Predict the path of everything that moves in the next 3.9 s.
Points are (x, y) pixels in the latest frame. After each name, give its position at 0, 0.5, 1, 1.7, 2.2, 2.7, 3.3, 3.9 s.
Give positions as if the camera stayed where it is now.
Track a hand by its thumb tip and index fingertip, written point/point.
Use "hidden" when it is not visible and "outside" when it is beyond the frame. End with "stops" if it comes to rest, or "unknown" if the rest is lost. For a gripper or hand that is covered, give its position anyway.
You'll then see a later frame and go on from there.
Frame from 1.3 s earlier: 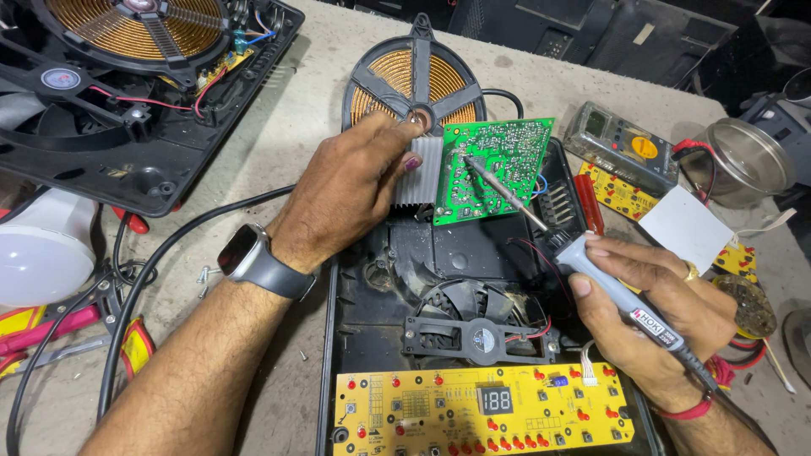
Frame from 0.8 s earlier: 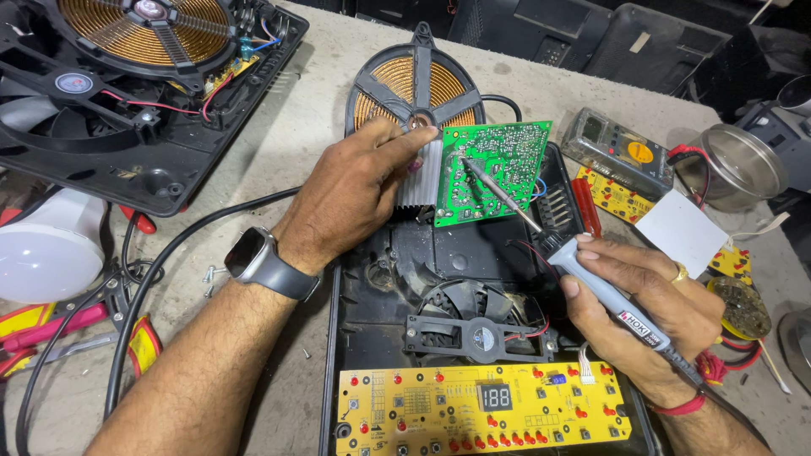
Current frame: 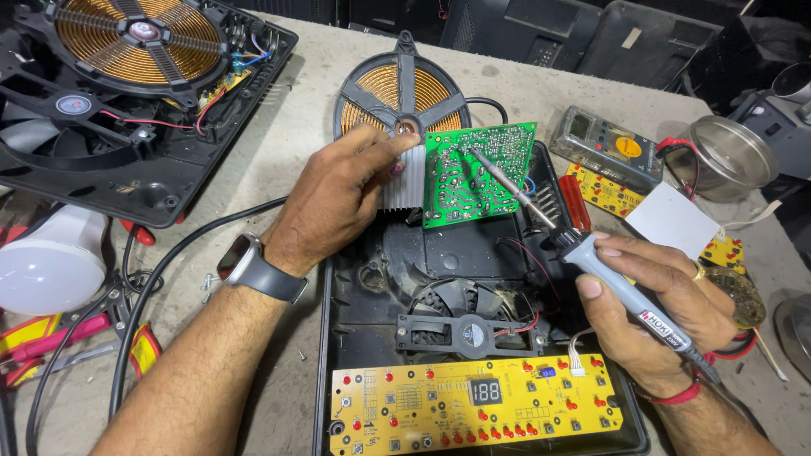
grey soldering iron: (589, 257) (638, 253) outside outside outside outside hidden hidden
green and yellow circuit board with heatsink: (459, 176) (454, 181) (417, 195) (432, 237) (410, 229) (425, 236) (459, 245) (459, 245)
left hand: (383, 172)/(416, 134) (395, 173)/(404, 143) (362, 222)/(370, 184) (365, 272)/(382, 222) (376, 271)/(387, 221) (383, 265)/(388, 215) (416, 205)/(400, 165) (280, 159)/(324, 113)
right hand: (590, 271)/(608, 254) (645, 272)/(664, 262) outside outside outside outside outside outside

